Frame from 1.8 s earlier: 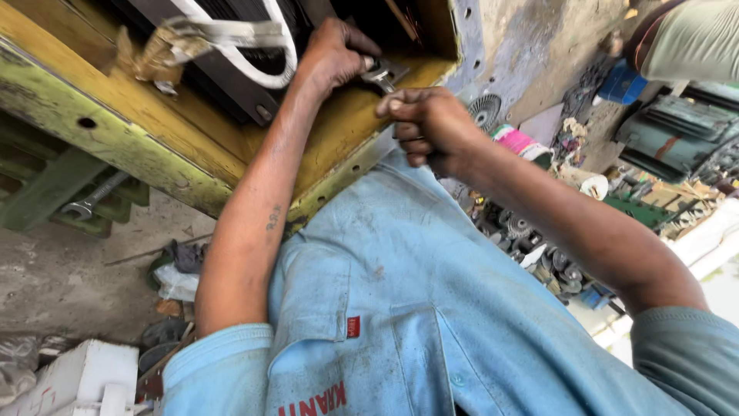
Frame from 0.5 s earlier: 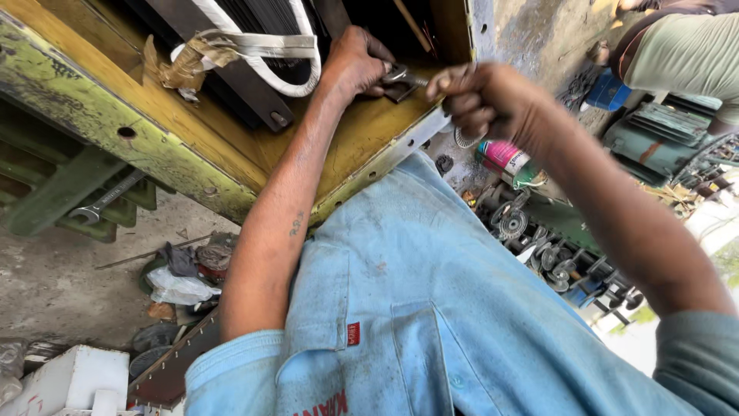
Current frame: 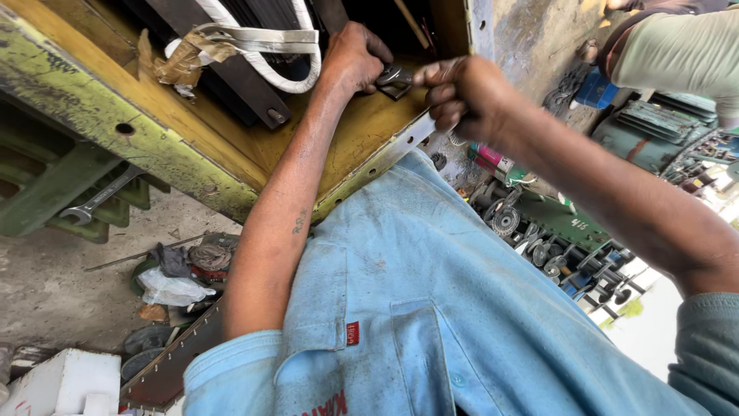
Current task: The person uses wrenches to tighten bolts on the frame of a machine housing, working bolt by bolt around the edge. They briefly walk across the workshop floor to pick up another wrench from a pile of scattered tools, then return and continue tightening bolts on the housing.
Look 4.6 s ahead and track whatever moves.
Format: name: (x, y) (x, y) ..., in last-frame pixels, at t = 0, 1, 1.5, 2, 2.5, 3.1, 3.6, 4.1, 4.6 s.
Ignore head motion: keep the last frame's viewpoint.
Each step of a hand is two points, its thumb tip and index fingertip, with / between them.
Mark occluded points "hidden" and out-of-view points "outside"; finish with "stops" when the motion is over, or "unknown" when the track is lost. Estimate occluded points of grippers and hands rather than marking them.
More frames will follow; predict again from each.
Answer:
steel open-end wrench: (416, 80) (373, 92) (425, 73) (388, 100) (427, 69) (403, 98) (433, 70) (433, 68) (396, 112)
right hand: (420, 77)/(407, 84) (343, 105)/(334, 110) (430, 70)/(423, 85) (373, 118)/(366, 128) (448, 62)/(443, 79) (420, 107)/(407, 118) (457, 56)/(447, 71) (460, 56)/(453, 67) (397, 128)/(392, 135)

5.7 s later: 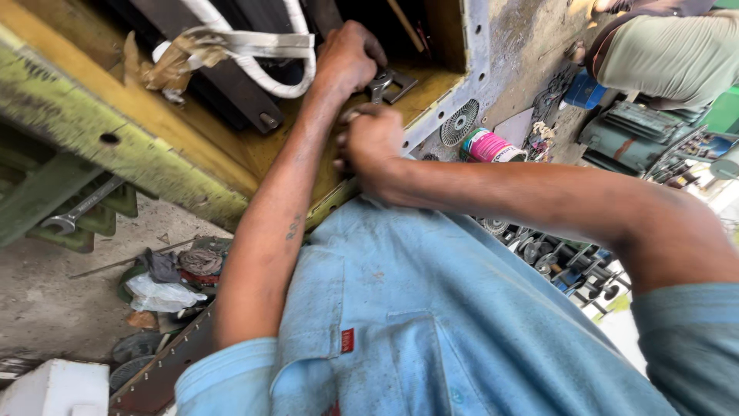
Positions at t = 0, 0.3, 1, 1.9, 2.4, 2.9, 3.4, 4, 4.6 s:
steel open-end wrench: (376, 98) (356, 102) (415, 94) (373, 110) (386, 115) (422, 96) (409, 92) (389, 115) (423, 93)
left hand: (361, 68)/(381, 59) (352, 72)/(367, 59) (365, 74)/(373, 60) (375, 78)/(390, 72) (359, 77)/(378, 64) (372, 75)/(383, 64) (375, 72)/(387, 66) (352, 78)/(372, 63) (364, 80)/(380, 64)
right hand: (355, 116)/(344, 113) (315, 118)/(306, 119) (435, 96)/(426, 106) (342, 122)/(331, 126) (378, 131)/(372, 147) (438, 92)/(434, 116) (415, 87)/(412, 108) (390, 128)/(386, 142) (441, 85)/(442, 103)

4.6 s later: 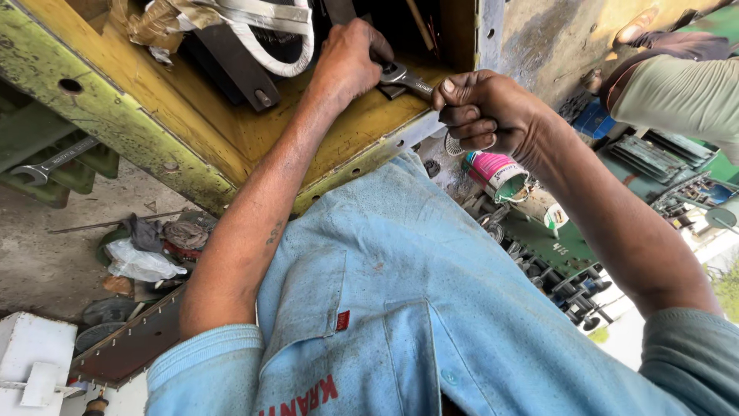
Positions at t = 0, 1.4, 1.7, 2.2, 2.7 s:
steel open-end wrench: (425, 90) (375, 114) (407, 102) (406, 80) (431, 84)
left hand: (369, 69)/(387, 55) (347, 111)/(375, 69) (363, 85)/(383, 67) (367, 51)/(369, 35) (249, 127)/(216, 136)
right hand: (445, 84)/(443, 104) (372, 128)/(364, 147) (440, 94)/(412, 116) (415, 73)/(412, 81) (476, 110)/(493, 70)

